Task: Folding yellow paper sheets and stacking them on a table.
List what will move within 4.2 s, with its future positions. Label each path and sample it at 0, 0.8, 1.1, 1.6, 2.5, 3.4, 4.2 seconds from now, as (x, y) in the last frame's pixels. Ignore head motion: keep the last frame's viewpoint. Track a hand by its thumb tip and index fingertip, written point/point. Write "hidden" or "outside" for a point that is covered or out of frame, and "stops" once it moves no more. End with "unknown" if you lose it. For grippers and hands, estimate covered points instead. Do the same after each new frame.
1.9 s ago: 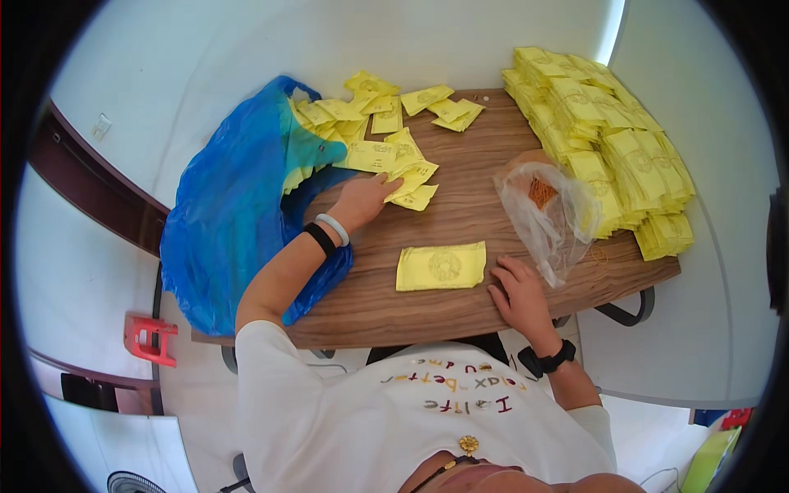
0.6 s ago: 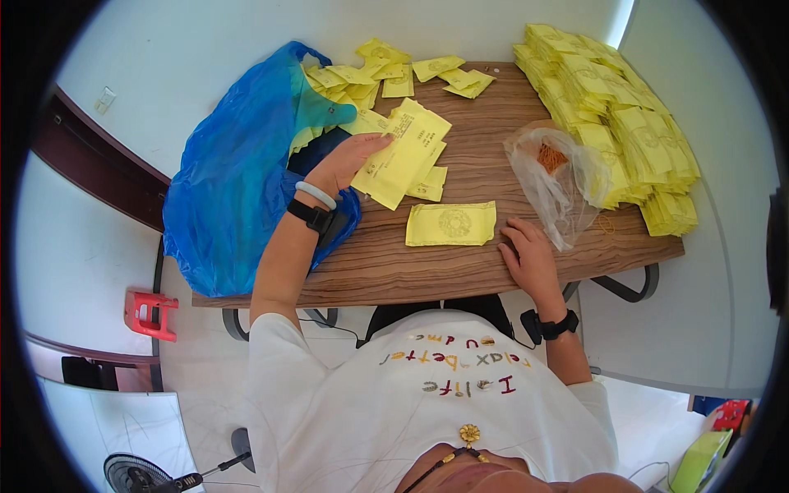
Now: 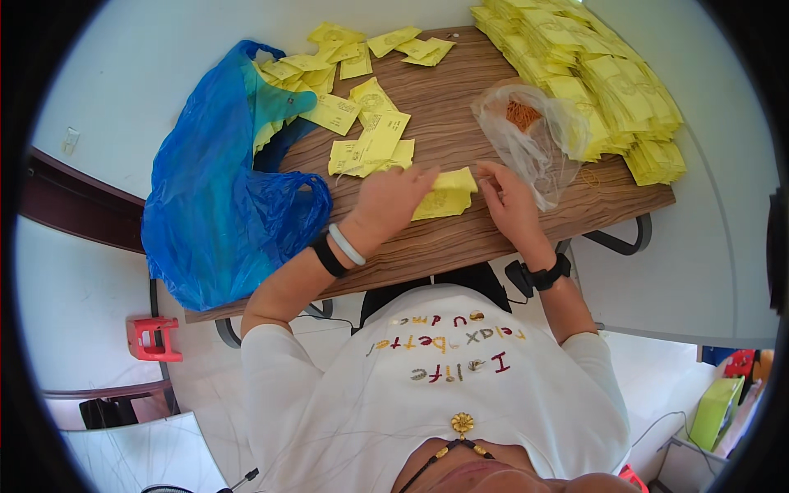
yellow printed paper sheet: (441, 186) (421, 196) stops
yellow printed paper sheet: (381, 141) (381, 141) (378, 139) (372, 116) (413, 120) (402, 183) (403, 173)
left hand: (426, 195)/(433, 171) (393, 195)/(393, 166) (368, 150)/(360, 128) (374, 131)/(365, 118) (420, 148)/(410, 133) (373, 167)/(400, 162) (362, 164)/(384, 155)
right hand: (485, 185)/(482, 169) (430, 208)/(428, 170) (414, 231)/(407, 186) unknown

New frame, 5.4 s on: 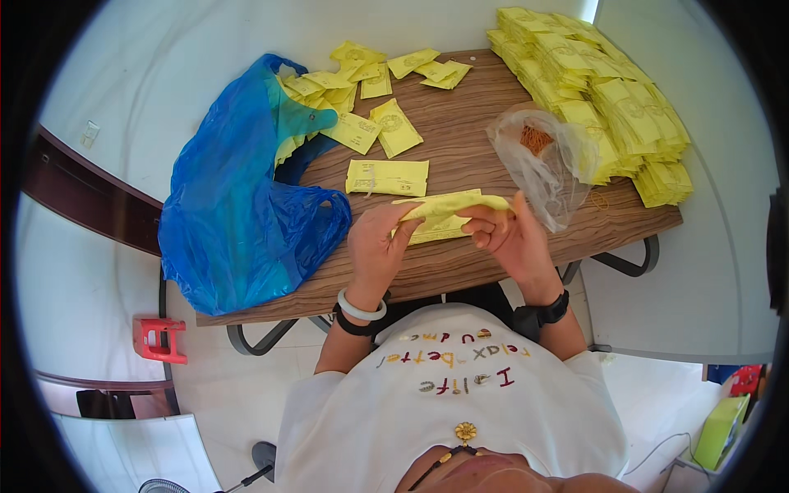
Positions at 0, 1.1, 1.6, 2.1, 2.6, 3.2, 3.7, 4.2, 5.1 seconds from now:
yellow printed paper sheet: (449, 207) (461, 253) (422, 219) (442, 203) (436, 205) (405, 205) (395, 215) (414, 210) (451, 211)
left hand: (417, 214)/(415, 201) (447, 246)/(449, 235) (410, 215)/(405, 203) (392, 216)/(385, 203) (380, 209)/(379, 199) (402, 192)/(399, 180) (420, 196)/(409, 162) (409, 187)/(414, 174) (449, 241)/(446, 190)
right hand: (507, 196)/(477, 204) (469, 199)/(460, 203) (461, 224)/(453, 215) (444, 201)/(449, 198) (426, 207)/(440, 193) (471, 180)/(465, 182) (472, 185)/(463, 194) (473, 196)/(483, 212) (465, 212)/(472, 188)

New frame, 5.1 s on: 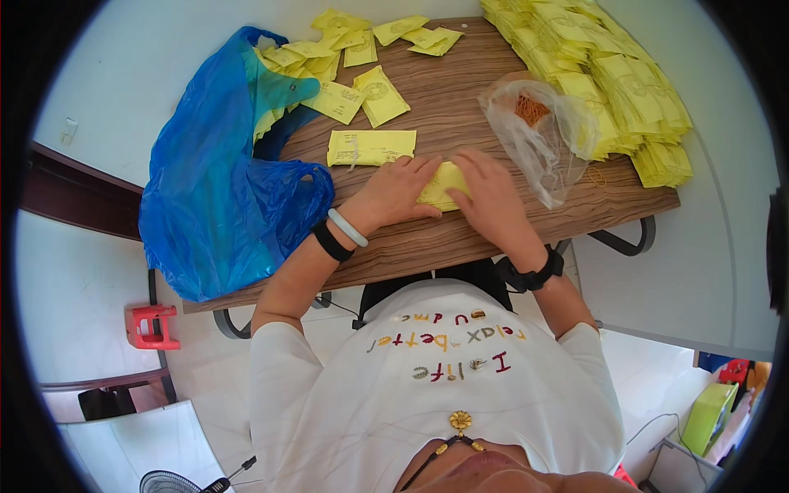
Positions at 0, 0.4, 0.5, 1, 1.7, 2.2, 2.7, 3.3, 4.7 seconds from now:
left hand: (439, 213)/(436, 160) (435, 209)/(433, 163) (427, 211)/(427, 164) (513, 245)/(543, 212) (519, 242)/(538, 212) (504, 221)/(527, 203) (486, 205)/(506, 188) (507, 200)/(514, 181) (500, 268)/(501, 259)
right hand: (456, 184)/(464, 158) (437, 201)/(444, 161) (432, 200)/(440, 158) (443, 228)/(448, 209) (397, 145)/(403, 151) (426, 114)/(432, 123) (435, 112)/(441, 116) (429, 92)/(421, 107) (370, 376)/(369, 371)

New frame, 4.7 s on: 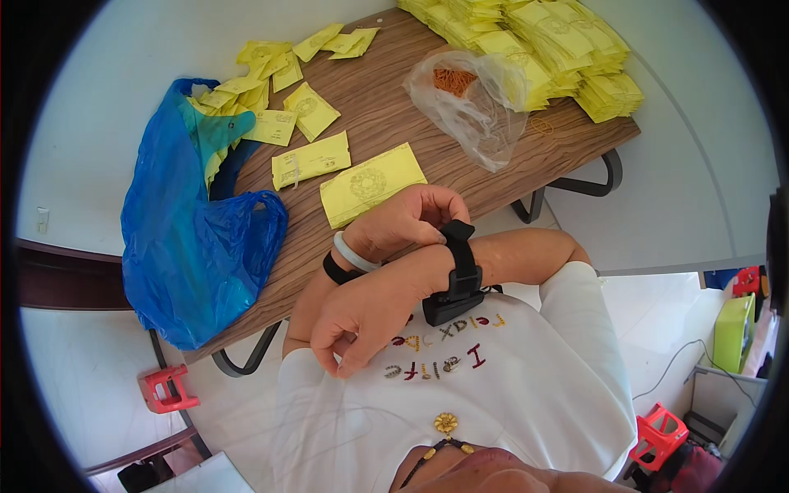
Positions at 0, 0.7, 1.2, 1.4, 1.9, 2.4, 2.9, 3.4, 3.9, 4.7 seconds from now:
left hand: (449, 244)/(451, 234) (434, 193)/(460, 197) (440, 182)/(462, 178) (445, 180)/(466, 175) (455, 173)/(475, 167) (459, 185)/(470, 170) (461, 186)/(474, 171) (462, 184)/(475, 170) (510, 235)/(512, 202) (509, 256)/(519, 215)
right hand: (346, 380)/(347, 376) (296, 250)/(299, 253) (360, 123)/(365, 121) (373, 117)/(383, 115) (412, 117)/(421, 117) (491, 195)/(494, 189) (350, 50)/(365, 51) (419, 101)/(431, 104) (433, 82)/(441, 91) (433, 80)/(436, 93)

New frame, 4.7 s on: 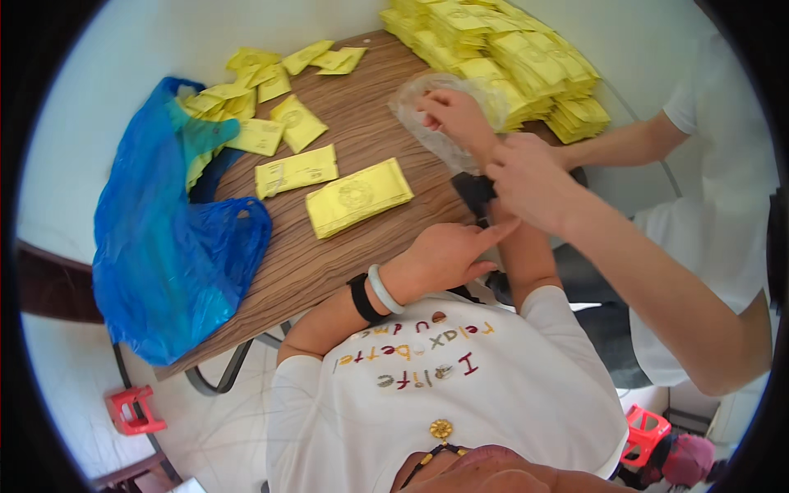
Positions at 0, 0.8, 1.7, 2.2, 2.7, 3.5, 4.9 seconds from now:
left hand: (489, 265)/(498, 227) (293, 180)/(288, 161) (432, 221)/(441, 196) (459, 242)/(472, 218) (458, 248)/(471, 227) (452, 250)/(463, 229) (416, 178)/(419, 175)
right hand: (419, 101)/(420, 114) (470, 204)/(468, 188) (508, 244)/(494, 225) (500, 235)/(501, 223) (479, 184)/(481, 172) (453, 89)/(449, 102) (395, 111)/(398, 109)

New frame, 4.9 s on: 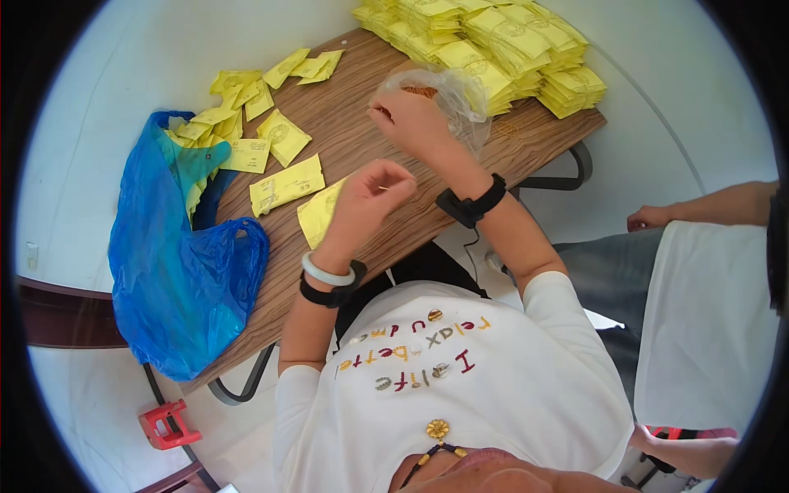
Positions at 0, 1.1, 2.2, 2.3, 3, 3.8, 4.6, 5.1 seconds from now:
left hand: (401, 177)/(405, 173) (341, 97)/(331, 101) (386, 118)/(376, 115) (385, 118)/(374, 115) (391, 111)/(384, 108) (407, 102)/(400, 101) (388, 100)/(380, 101) (346, 78)/(350, 83)
right hand: (376, 110)/(379, 107) (327, 249)/(320, 236) (334, 248)/(330, 245) (334, 251)/(330, 248) (377, 239)/(370, 229) (368, 228)/(365, 228) (357, 208)/(346, 224) (335, 236)/(324, 208)

